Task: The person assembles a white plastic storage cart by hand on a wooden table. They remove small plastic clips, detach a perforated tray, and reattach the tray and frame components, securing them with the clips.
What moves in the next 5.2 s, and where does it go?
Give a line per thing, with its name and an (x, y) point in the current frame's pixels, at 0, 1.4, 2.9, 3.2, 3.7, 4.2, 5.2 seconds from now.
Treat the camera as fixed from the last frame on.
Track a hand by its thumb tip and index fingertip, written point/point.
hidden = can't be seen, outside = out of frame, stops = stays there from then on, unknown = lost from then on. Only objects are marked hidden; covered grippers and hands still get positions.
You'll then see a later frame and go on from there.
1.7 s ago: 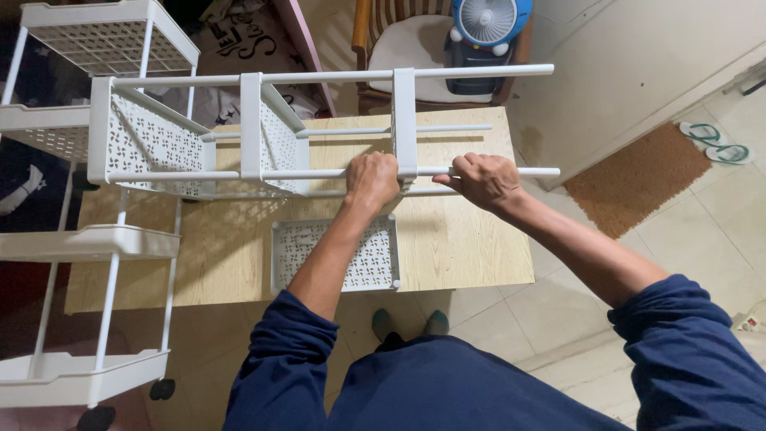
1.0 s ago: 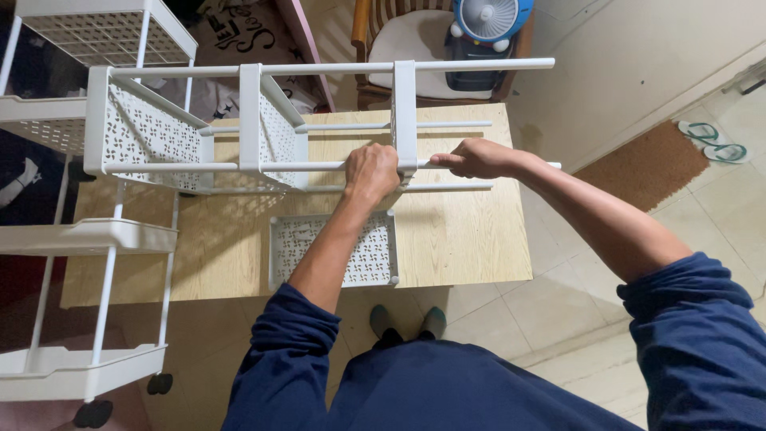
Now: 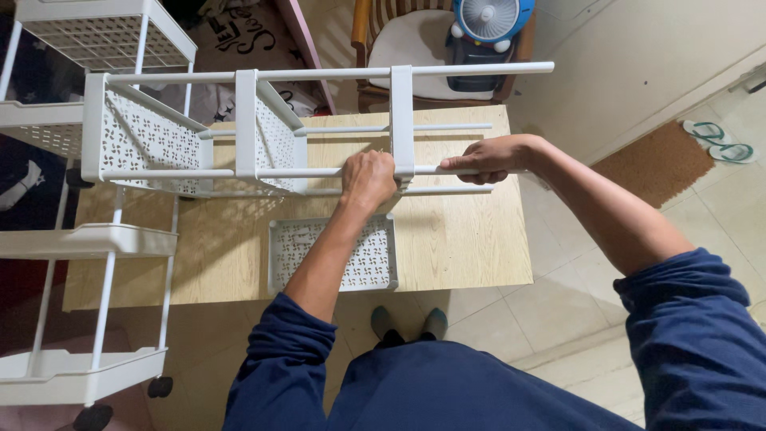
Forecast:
left hand: (381, 175)/(382, 175) (372, 174)/(375, 180) (378, 176)/(378, 178) (375, 176)/(376, 180) (375, 177)/(376, 179) (392, 176)/(383, 161) (447, 180)/(456, 165)
right hand: (442, 163)/(481, 178) (464, 174)/(487, 172) (467, 176)/(492, 171) (463, 161)/(489, 183) (466, 178)/(492, 179) (474, 174)/(489, 166) (494, 186)/(502, 175)

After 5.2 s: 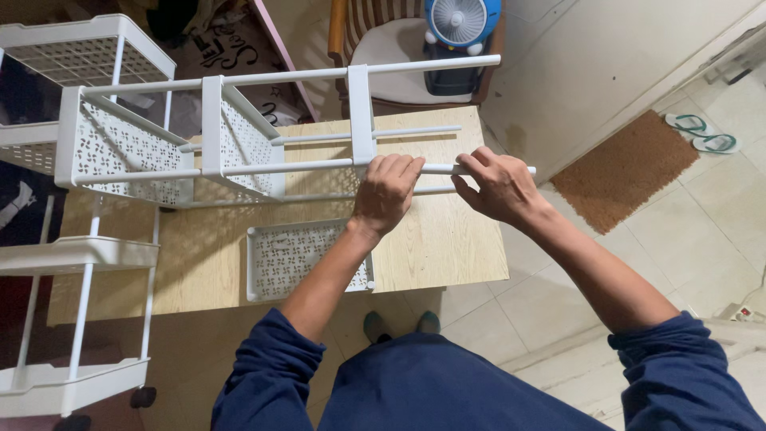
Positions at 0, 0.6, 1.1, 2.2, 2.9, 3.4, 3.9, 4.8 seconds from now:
white plastic rod: (458, 169) (447, 206) (381, 237) (309, 272) (321, 271) (321, 270) (321, 271) (309, 267)
left hand: (412, 173)/(420, 158) (410, 214)/(414, 199) (351, 243)/(353, 229) (290, 278)/(295, 269) (301, 278)/(306, 271) (301, 280)/(306, 274) (298, 280)/(305, 274) (312, 293)/(311, 278)
right hand: (457, 177)/(463, 165) (466, 210)/(466, 202) (406, 239)/(403, 233) (338, 279)/(328, 270) (346, 279)/(337, 271) (347, 277)/(339, 268) (346, 275)/(340, 266) (348, 282)/(349, 266)

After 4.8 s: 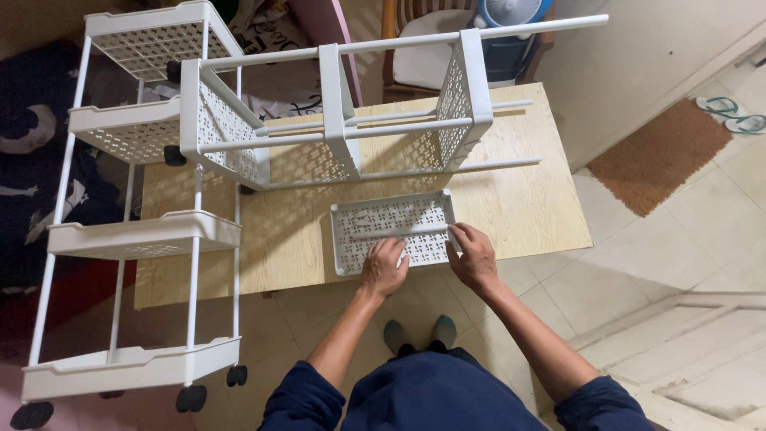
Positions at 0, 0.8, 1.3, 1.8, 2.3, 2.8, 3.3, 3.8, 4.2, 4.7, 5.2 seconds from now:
white three-tier cart frame: (339, 114) (339, 114) (339, 114) (340, 108) (341, 115) (338, 116) (336, 115) (335, 110) (339, 110) (343, 112) (348, 127)
left hand: (408, 257)/(405, 243) (464, 187)/(459, 171) (450, 129)/(434, 114) (448, 126)/(416, 134) (456, 116)/(418, 126) (457, 84)/(423, 95) (440, 128)/(432, 114) (434, 183)/(422, 186) (439, 178)/(423, 182) (443, 166)/(432, 167) (449, 160)/(432, 165)
right hand: (448, 242)/(450, 226) (515, 171)/(521, 152) (492, 132)/(498, 112) (480, 118)/(474, 115) (490, 113)/(476, 118) (480, 129)/(467, 139) (480, 111)/(466, 124) (475, 107)/(465, 125) (473, 97)/(463, 116) (465, 85)/(458, 104) (458, 95)/(452, 109)

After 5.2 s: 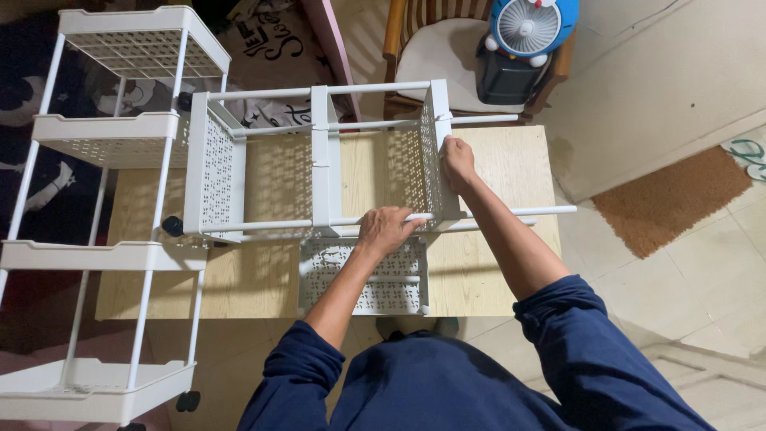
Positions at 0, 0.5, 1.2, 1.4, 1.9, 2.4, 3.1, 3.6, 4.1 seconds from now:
left hand: (425, 221)/(409, 220) (421, 229)/(405, 222) (429, 222)/(431, 221) (427, 220)/(430, 222) (422, 222)/(427, 223) stops
right hand: (450, 136)/(442, 149) (456, 155)/(451, 169) (467, 223)/(472, 223) (468, 232)/(480, 234) (473, 214)/(472, 220) (470, 231)/(483, 232) (482, 213)/(486, 224) (476, 234)/(488, 229) (487, 225)/(497, 228)

